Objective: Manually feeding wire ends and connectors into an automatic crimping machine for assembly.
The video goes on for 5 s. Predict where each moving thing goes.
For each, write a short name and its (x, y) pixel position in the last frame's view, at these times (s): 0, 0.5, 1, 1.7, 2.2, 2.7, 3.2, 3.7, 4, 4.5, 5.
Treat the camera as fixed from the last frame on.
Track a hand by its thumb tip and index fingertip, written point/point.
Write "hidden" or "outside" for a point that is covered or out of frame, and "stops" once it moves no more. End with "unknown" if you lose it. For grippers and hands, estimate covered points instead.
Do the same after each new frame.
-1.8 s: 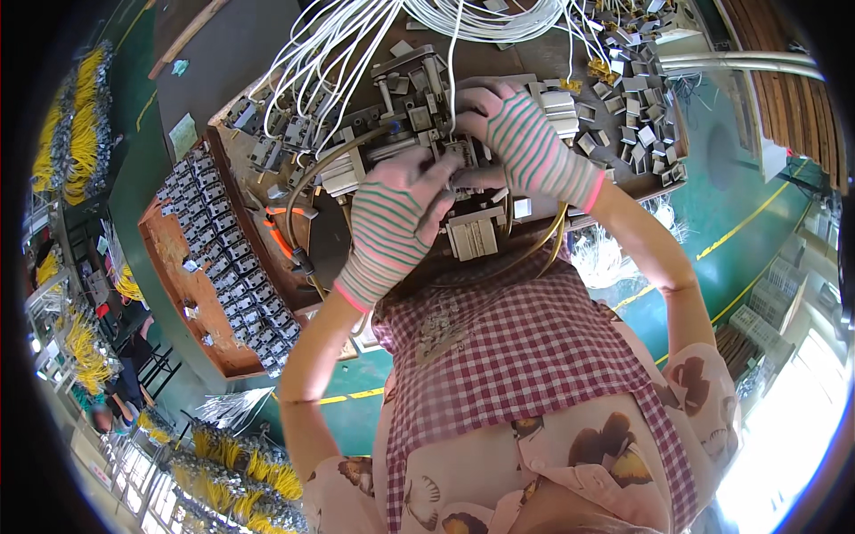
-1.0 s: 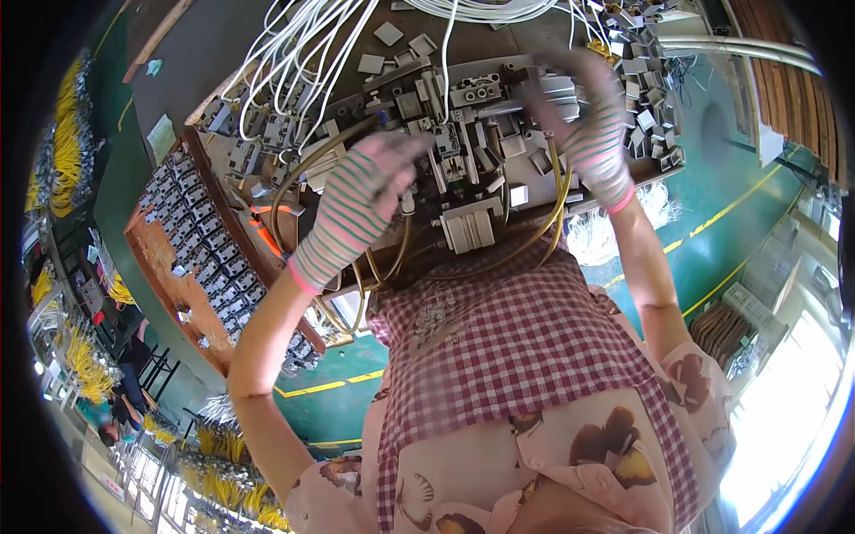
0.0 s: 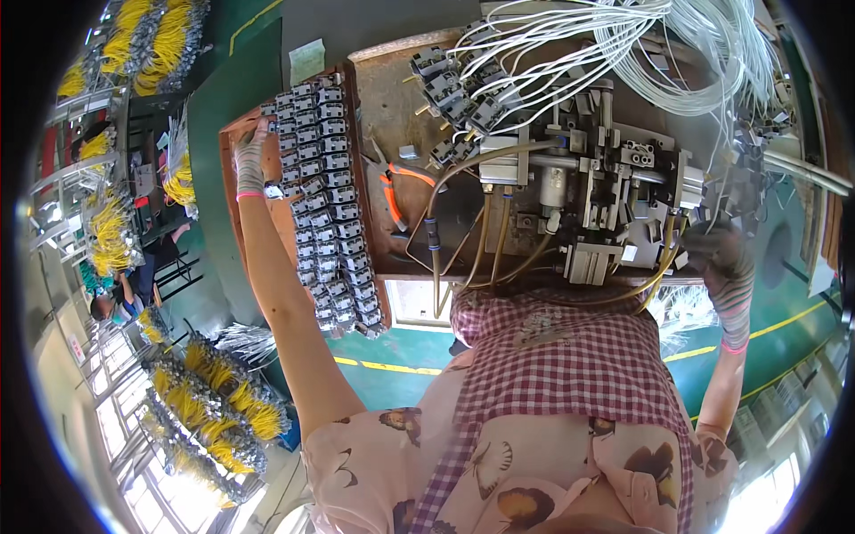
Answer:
white cable with yellow connector: (709, 227) (651, 236) (622, 215) (612, 212) (603, 168) (592, 164) (610, 169) hidden hidden hidden hidden
white cable with yellow connector: (706, 176) (706, 176) (706, 176) (706, 176) (706, 176) (706, 176) (709, 170) (705, 190) (702, 204) (695, 234) (628, 223)
metal latch housing: (266, 124) (385, 183) (599, 224) (604, 229) (605, 190) (595, 188) (608, 190) hidden hidden hidden hidden
metal latch housing: hidden hidden hidden hidden hidden hidden hidden hidden (254, 120) (224, 136) (603, 226)
left hand: (263, 119)/(257, 122) (412, 193)/(370, 108) (605, 265)/(613, 166) (604, 265)/(605, 177) (592, 220)/(595, 169) (560, 215)/(583, 186) (622, 205)/(611, 145) (356, 36)/(342, 12) (260, 108)/(256, 113) (222, 128)/(223, 113) (608, 274)/(603, 164)
right hand: (694, 258)/(693, 239) (652, 256)/(661, 209) (617, 245)/(639, 200) (613, 245)/(630, 198) (598, 209)/(612, 156) (595, 201)/(610, 146) (709, 169)/(714, 160) (717, 244)/(728, 222) (711, 257)/(714, 248) (692, 243)/(694, 214) (617, 252)/(642, 203)

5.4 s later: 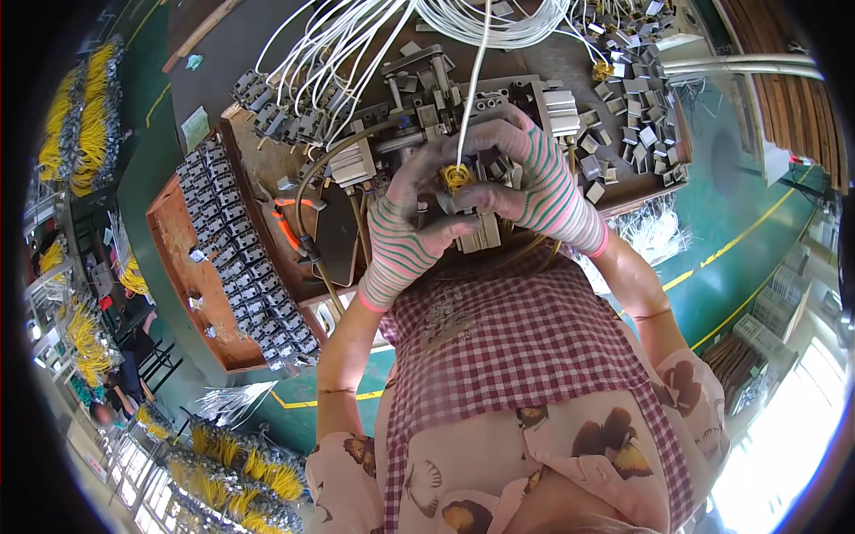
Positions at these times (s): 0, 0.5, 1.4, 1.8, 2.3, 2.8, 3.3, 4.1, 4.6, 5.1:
white cable with yellow connector: (457, 172) (461, 129) (455, 128) (348, 119) hidden hidden hidden hidden hidden hidden
white cable with yellow connector: (601, 69) (601, 69) (608, 85) (612, 93) (600, 88) hidden hidden (463, 174) (472, 173) (463, 136)
metal latch housing: (457, 191) (468, 149) (462, 146) (327, 104) hidden hidden hidden hidden hidden hidden
metal latch housing: hidden hidden hidden hidden hidden (206, 248) (203, 248) (391, 198) (461, 191) (466, 158)
left hand: (480, 229)/(437, 143) (459, 177)/(442, 132) (428, 184)/(443, 147) (358, 71)/(349, 76) (193, 148)/(180, 132) (180, 216)/(174, 214) (207, 236)/(200, 239) (409, 252)/(383, 142) (491, 228)/(456, 144) (466, 180)/(433, 132)
right hand: (469, 218)/(460, 152) (472, 168)/(460, 114) (545, 107)/(549, 79) (608, 96)/(617, 81) (598, 105)/(595, 89) (628, 158)/(611, 141) (618, 155)/(610, 141) (478, 208)/(471, 148) (475, 210)/(473, 153) (475, 181)/(466, 120)

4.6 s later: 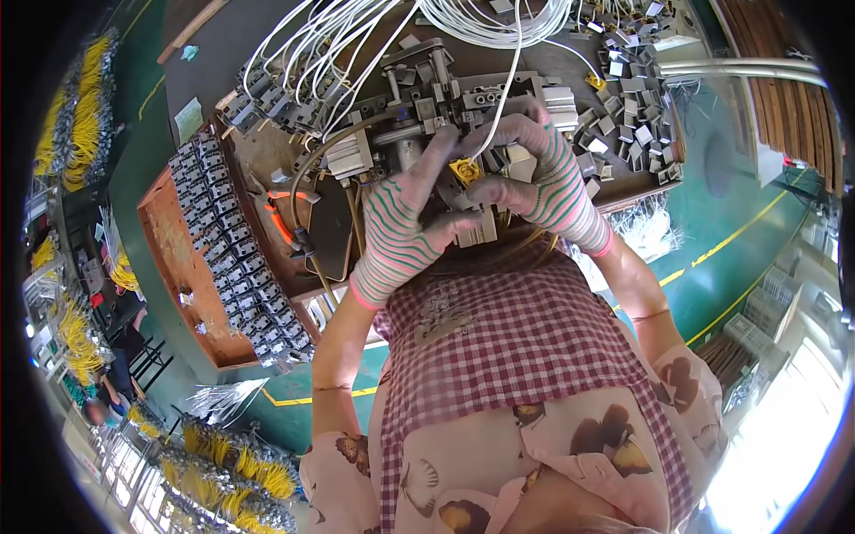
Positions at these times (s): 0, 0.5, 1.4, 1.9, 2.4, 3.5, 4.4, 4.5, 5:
white cable with yellow connector: (468, 167) (458, 131) (449, 120) (444, 105) hidden hidden hidden hidden hidden
white cable with yellow connector: (594, 80) (594, 80) (594, 80) (606, 84) (612, 100) (506, 147) hidden hidden hidden
metal latch housing: (457, 186) (462, 152) (452, 139) (436, 127) hidden hidden hidden hidden hidden
left hand: (486, 223)/(452, 138) (461, 174)/(428, 127) (420, 192)/(436, 161) (456, 120)/(454, 107) (473, 78)/(470, 38) (564, 56)/(569, 67) (194, 290)/(189, 289) (207, 316)/(200, 309) (247, 320)/(235, 320)
right hand: (471, 205)/(470, 147) (470, 176)/(462, 114) (511, 117)/(510, 84) (594, 83)/(600, 71) (593, 115)/(594, 92) (497, 195)/(499, 181) (536, 172)/(523, 163) (547, 171)/(538, 152) (563, 169)/(558, 143)

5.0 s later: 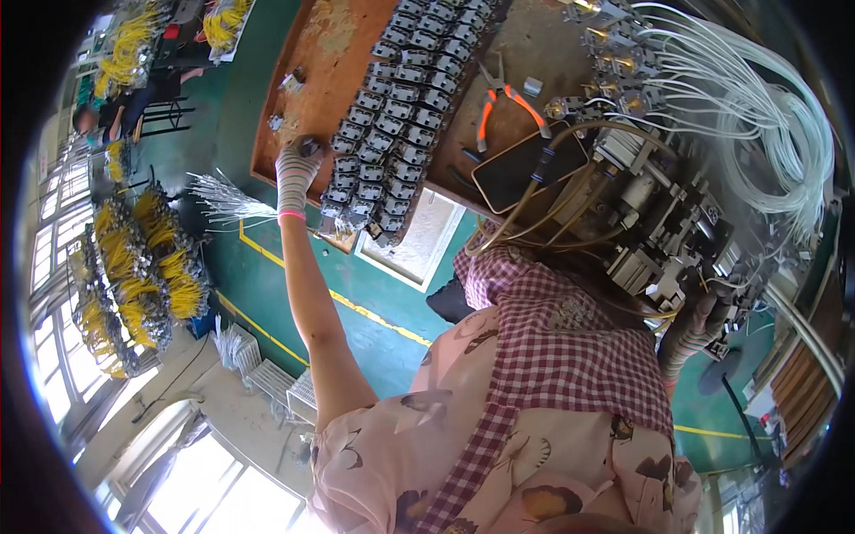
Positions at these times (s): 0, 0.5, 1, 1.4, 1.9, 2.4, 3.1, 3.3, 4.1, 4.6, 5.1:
white cable with yellow connector: hidden (690, 248) (715, 256) (696, 257) (700, 218) (693, 201) (690, 210) (705, 211) hidden hidden hidden
metal latch housing: (309, 147) (592, 156) (704, 251) (685, 268) (688, 232) (685, 214) (680, 220) (695, 219) hidden hidden hidden
bundle of white cables with metal latches: (741, 87) (741, 87) (741, 87) (741, 87) (741, 87) (741, 87) (741, 87) (741, 87) (730, 56) (710, 23) outside
left hand: (323, 150)/(310, 140) (575, 176)/(563, 117) (686, 287)/(705, 213) (666, 285)/(677, 228) (664, 250)/(688, 213) (631, 223)/(654, 212) (650, 210)/(661, 199) (682, 196)/(687, 178) (714, 116)/(732, 94) (684, 18)/outside outside
right hand: (710, 298)/(714, 279) (685, 265)/(700, 245) (689, 273)/(711, 252) (670, 281)/(698, 243) (660, 246)/(691, 205) (669, 232)/(709, 192) (658, 230)/(701, 194) (670, 228)/(716, 194) (762, 151)/(780, 160) (771, 109)/(770, 88) (762, 60)/(692, 21)

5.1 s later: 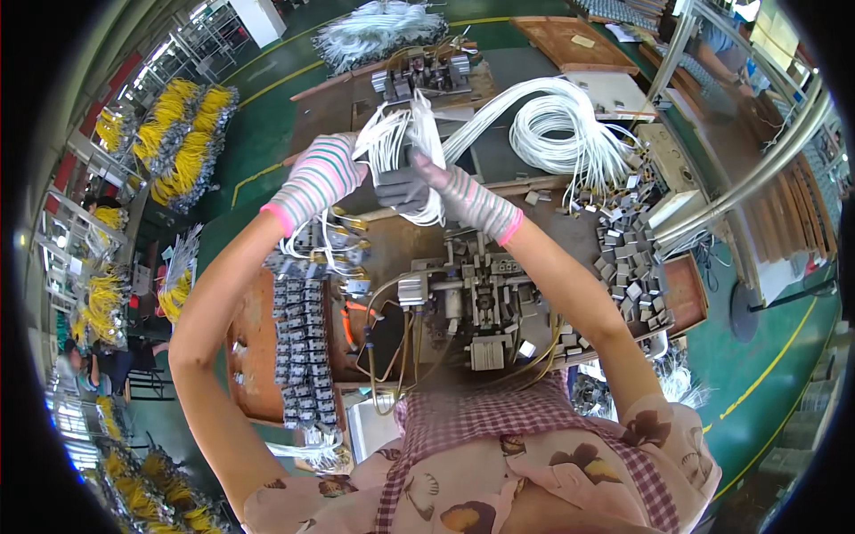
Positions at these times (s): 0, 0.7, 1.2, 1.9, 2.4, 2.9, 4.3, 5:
bundle of white cables with metal latches: (394, 147) (332, 288) (691, 422) (637, 383) stops
coil of white cables with yellow connectors: (561, 131) (561, 131) (561, 131) (561, 131) (561, 131) (561, 131) (534, 139) (514, 160)
left hand: (359, 172)/(347, 155) (426, 392)/(346, 281) (637, 408)/(675, 362) (607, 407)/(641, 392) (372, 198)/(376, 187) (521, 261)/(528, 235) (551, 105)/(556, 116) (549, 135)/(546, 146)
right hand: (400, 166)/(381, 184) (512, 299)/(473, 258) (745, 454)/(731, 436) (587, 458)/(583, 463) (658, 382)/(661, 379) (587, 125)/(602, 116) (628, 140)/(628, 125) (648, 157)/(652, 151)

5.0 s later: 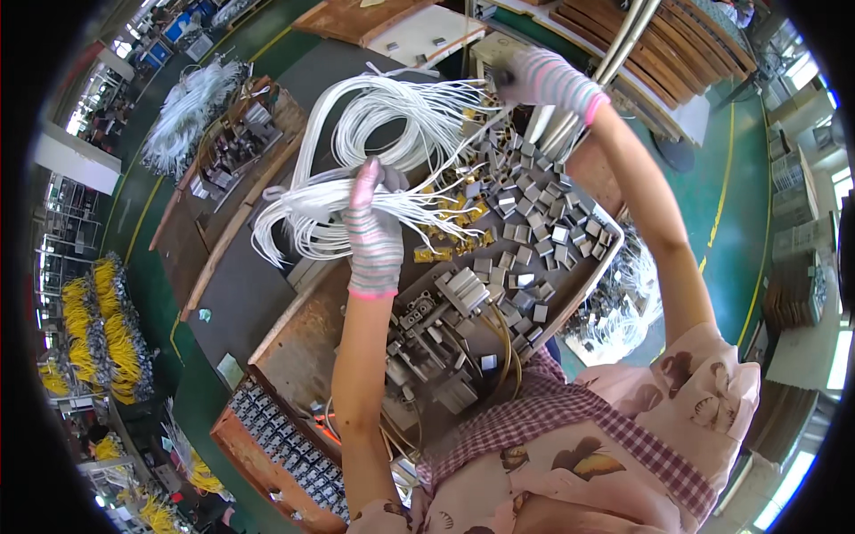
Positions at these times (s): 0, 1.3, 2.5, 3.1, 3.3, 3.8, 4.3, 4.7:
coil of white cables with yellow connectors: (350, 214) (351, 238) (368, 230) (399, 156) (398, 156) (397, 185) (406, 211) (398, 197)
left hand: (368, 163)/(373, 175) (425, 221)/(413, 205) (399, 204)/(406, 199) (449, 202)/(431, 201) (470, 217)/(449, 211) (445, 238)/(461, 223) (451, 305)/(474, 263) (491, 291)/(471, 267)
right hand: (503, 93)/(504, 83) (466, 129)/(479, 119) (461, 186)/(453, 176) (459, 184)/(457, 161) (482, 222)/(467, 188) (487, 327)/(479, 287) (491, 354)/(482, 335) (516, 328)/(510, 305)

